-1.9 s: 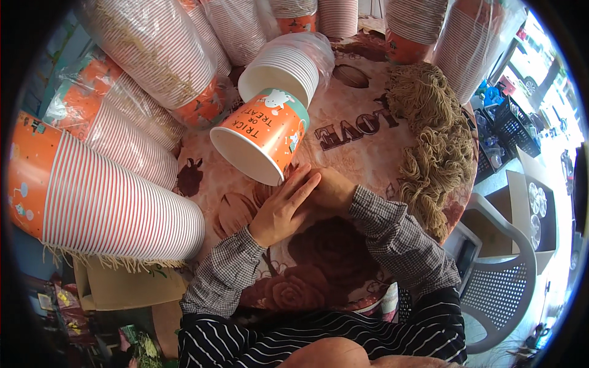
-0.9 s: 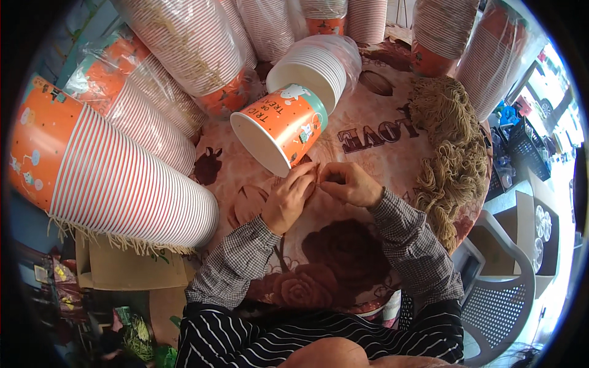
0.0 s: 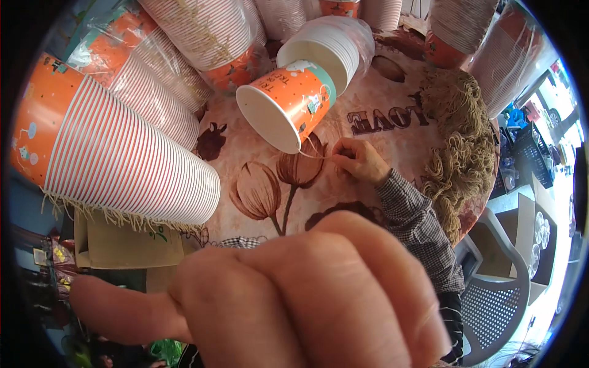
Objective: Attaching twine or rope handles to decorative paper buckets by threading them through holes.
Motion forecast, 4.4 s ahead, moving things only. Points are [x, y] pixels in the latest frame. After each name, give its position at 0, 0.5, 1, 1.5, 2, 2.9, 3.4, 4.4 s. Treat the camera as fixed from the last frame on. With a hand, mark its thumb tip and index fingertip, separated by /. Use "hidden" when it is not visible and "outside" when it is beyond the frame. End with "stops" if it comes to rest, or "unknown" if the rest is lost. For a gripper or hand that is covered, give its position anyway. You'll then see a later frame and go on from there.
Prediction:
piece of twine: [315, 155] [312, 156] [314, 156] [317, 155] [315, 156] [319, 154] [313, 152] [305, 172]
left hand: [227, 263]/[243, 261] [233, 255]/[279, 263] [253, 258]/[322, 290] [286, 265]/[369, 315] [354, 281]/[423, 343] [402, 225]/[410, 230] [314, 162]/[321, 154] [296, 153]/[299, 152]
right hand: [335, 158]/[335, 159] [332, 161]/[333, 161] [333, 160]/[334, 161] [334, 159]/[335, 161] [333, 160]/[334, 161] [339, 157]/[339, 156] [331, 160]/[330, 156] [321, 194]/[320, 191]

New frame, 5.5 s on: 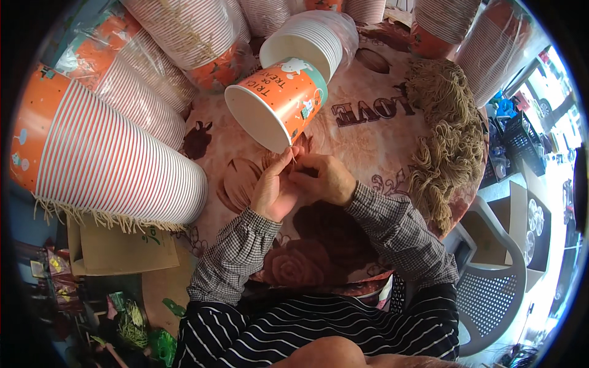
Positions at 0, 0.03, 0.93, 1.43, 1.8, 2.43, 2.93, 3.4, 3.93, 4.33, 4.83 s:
orange Halloween paper bucket: [275, 103] [275, 104] [275, 92] [250, 88] [264, 102] [244, 89] [281, 117] [271, 91] [233, 90] stops
piece of twine: [294, 158] [294, 159] [286, 163] [300, 123] [323, 115] [275, 149] [335, 132] [293, 143] [302, 141] [290, 143] [288, 142]
left hand: [287, 149]/[295, 147] [287, 150]/[295, 148] [271, 136]/[279, 137] [243, 132]/[241, 130] [231, 134]/[235, 143] [217, 130]/[219, 129] [244, 133]/[235, 121] [247, 131]/[239, 131] [282, 143]/[292, 149] [303, 148]/[304, 159] [308, 155]/[303, 157]
right hand: [297, 178]/[297, 171] [297, 179]/[297, 172] [300, 185]/[299, 181] [362, 113]/[363, 111] [402, 94]/[399, 93] [394, 96]/[388, 92] [363, 114]/[359, 113] [336, 131]/[330, 130] [330, 137]/[325, 138] [322, 146]/[315, 146] [315, 157]/[311, 152]

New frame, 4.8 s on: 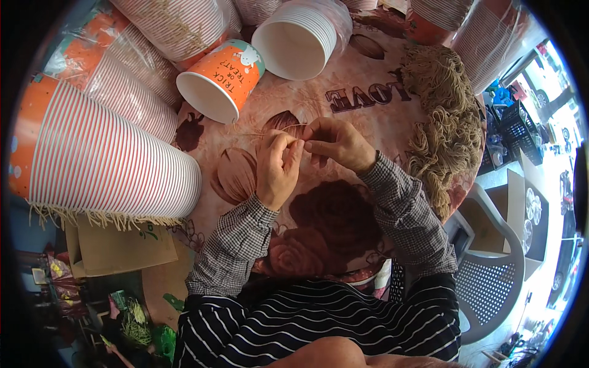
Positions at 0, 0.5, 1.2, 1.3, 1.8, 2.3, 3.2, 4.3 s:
orange Halloween paper bucket: [221, 81] [221, 81] [221, 81] [221, 81] [221, 81] [225, 79] [271, 89] [275, 89]
piece of twine: [281, 130] [283, 128] [280, 129] [281, 128] [286, 128] [283, 130] [310, 118] [306, 126]
left hand: [302, 142]/[296, 144] [288, 143]/[290, 145] [297, 152]/[293, 151] [296, 153]/[293, 151] [286, 141]/[279, 135] [223, 85]/[229, 83] [300, 140]/[290, 133] [304, 145]/[295, 135]
right hand: [309, 144]/[304, 138] [307, 149]/[305, 141] [310, 153]/[309, 145] [310, 153]/[309, 143] [311, 145]/[310, 139] [322, 126]/[323, 123] [317, 118]/[314, 119] [311, 129]/[316, 112]

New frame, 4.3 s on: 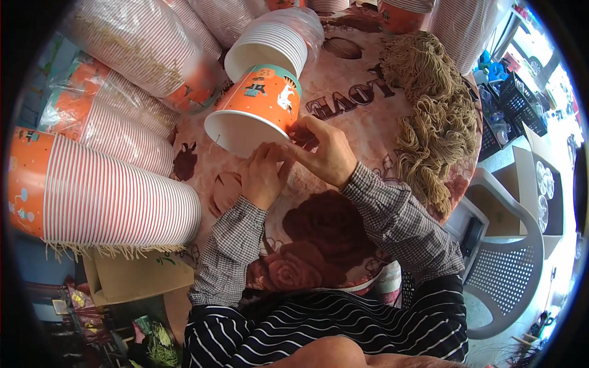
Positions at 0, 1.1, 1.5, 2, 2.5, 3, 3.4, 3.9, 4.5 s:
orange Halloween paper bucket: [255, 110] [255, 114] [255, 115] [251, 113] [238, 115] stops
piece of twine: [287, 143] [297, 145] [297, 145] [259, 146] [283, 143] stops
left hand: [293, 160]/[282, 151] [296, 152]/[294, 150] [301, 155]/[297, 150] [228, 141]/[224, 141] [286, 147]/[290, 154] [276, 146]/[282, 144] stops
right hand: [293, 144]/[296, 127] [300, 131]/[301, 140] [307, 125]/[304, 129] [302, 127]/[299, 126] [287, 162]/[284, 144] [290, 154]/[293, 147] [289, 164]/[294, 152] [292, 160]/[291, 156] [295, 156]/[289, 151]

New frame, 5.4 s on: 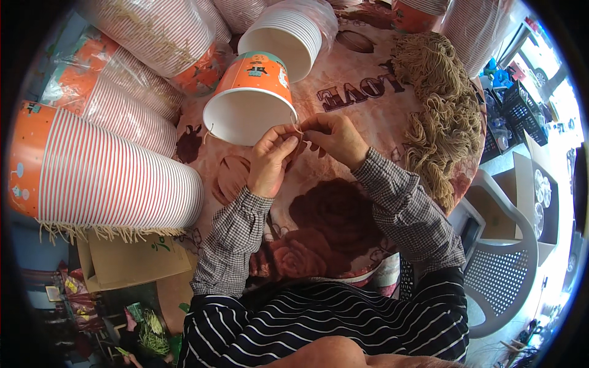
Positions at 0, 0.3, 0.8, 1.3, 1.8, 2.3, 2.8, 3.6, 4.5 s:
orange Halloween paper bucket: [251, 98] [252, 98] [251, 98] [251, 98] [259, 98] [263, 96] [256, 122] [257, 217] [264, 152]
piece of twine: [296, 127] [297, 129] [296, 128] [298, 129] [294, 141] [280, 135] [315, 108] [266, 203] [270, 145]
left hand: [295, 137]/[297, 128] [296, 135]/[295, 119] [296, 135]/[296, 128] [296, 134]/[294, 128] [297, 134]/[295, 128] [235, 110]/[220, 94] [210, 147]/[188, 109] [261, 149]/[259, 129] [268, 63]/[268, 67]
right hand: [307, 134]/[304, 131] [306, 135]/[303, 131] [308, 133]/[304, 126] [304, 132]/[301, 133] [308, 130]/[307, 133] [313, 123]/[315, 127] [329, 100]/[327, 102] [273, 128]/[273, 131] [288, 58]/[284, 51]

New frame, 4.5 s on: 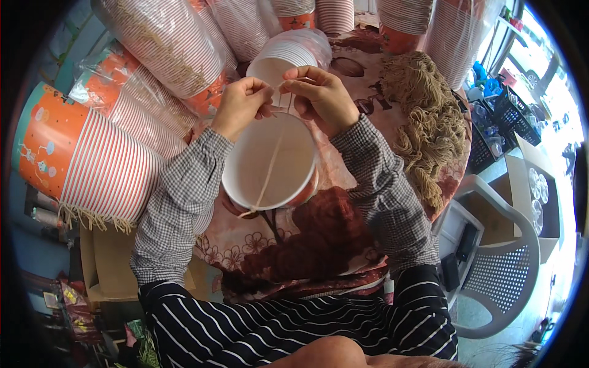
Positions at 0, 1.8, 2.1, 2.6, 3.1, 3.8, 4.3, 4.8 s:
orange Halloween paper bucket: [271, 163] [310, 173] [292, 178] [251, 123] [258, 128] [250, 131] stops
piece of twine: [275, 156] [317, 148] [298, 176] [286, 142] [256, 142] [274, 144] stops
left hand: [273, 88]/[273, 91] [277, 107]/[283, 112] [245, 115]/[255, 114] [280, 143]/[277, 136] [250, 138]/[247, 133] [267, 145]/[263, 141] [267, 145]/[263, 136] [262, 144]/[255, 138]
right hand: [290, 84]/[287, 78] [309, 122]/[301, 114] [297, 128]/[291, 118] [290, 120]/[286, 105] [270, 176]/[263, 152] [281, 148]/[280, 142] [283, 143]/[281, 141] [292, 144]/[291, 138]

